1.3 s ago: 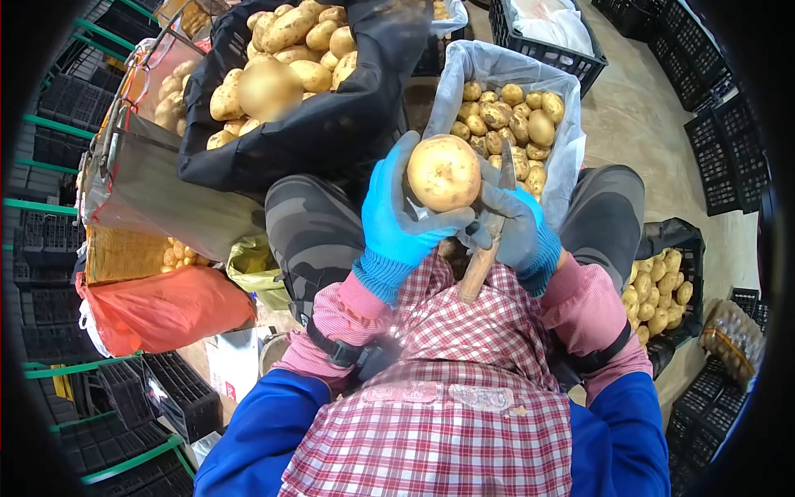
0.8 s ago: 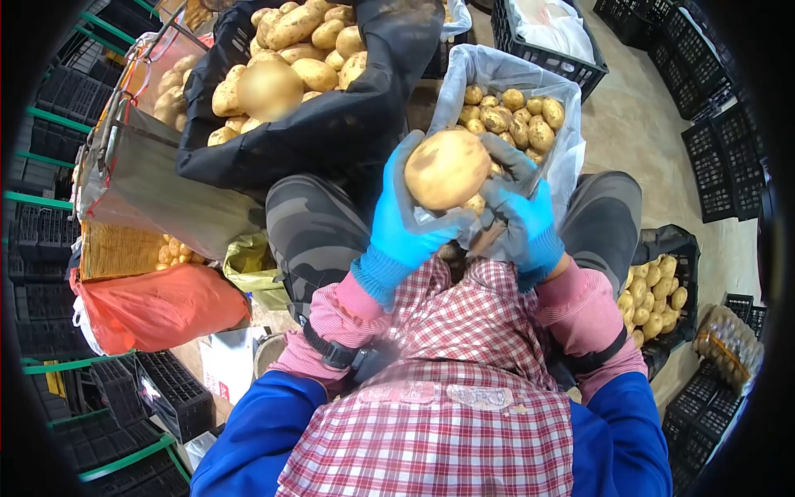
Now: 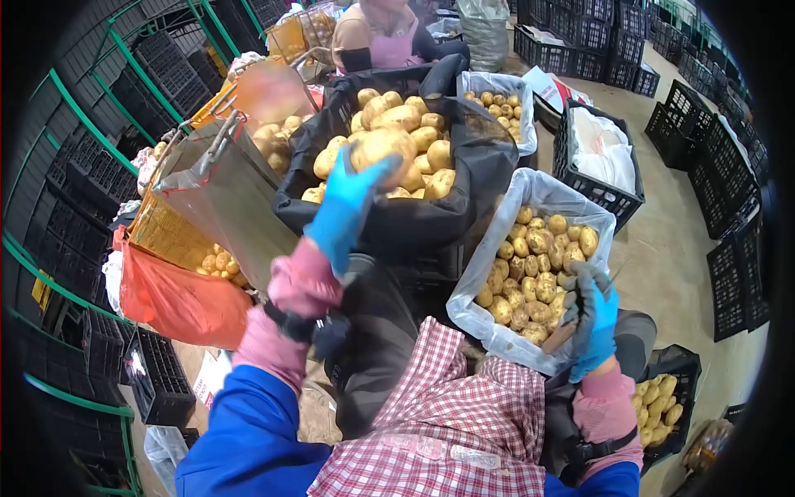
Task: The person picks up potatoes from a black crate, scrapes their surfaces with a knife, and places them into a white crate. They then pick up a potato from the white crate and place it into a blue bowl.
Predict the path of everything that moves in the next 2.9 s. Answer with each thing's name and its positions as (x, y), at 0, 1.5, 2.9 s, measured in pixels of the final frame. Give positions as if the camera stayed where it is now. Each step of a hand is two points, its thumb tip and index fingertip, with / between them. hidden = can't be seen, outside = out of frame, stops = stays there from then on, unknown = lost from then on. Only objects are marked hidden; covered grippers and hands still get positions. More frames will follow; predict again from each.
large round potato: (383, 155) (421, 159) (421, 159)
wooden-handled knife: (573, 318) (539, 287) (542, 280)
oval potato with dark blemishes: hidden (519, 280) (475, 263)
left hand: (397, 163)/(377, 147) (516, 293)/(517, 253) (481, 283)/(463, 235)
right hand: (586, 271)/(575, 266) (529, 292)/(533, 267) (528, 290)/(533, 262)

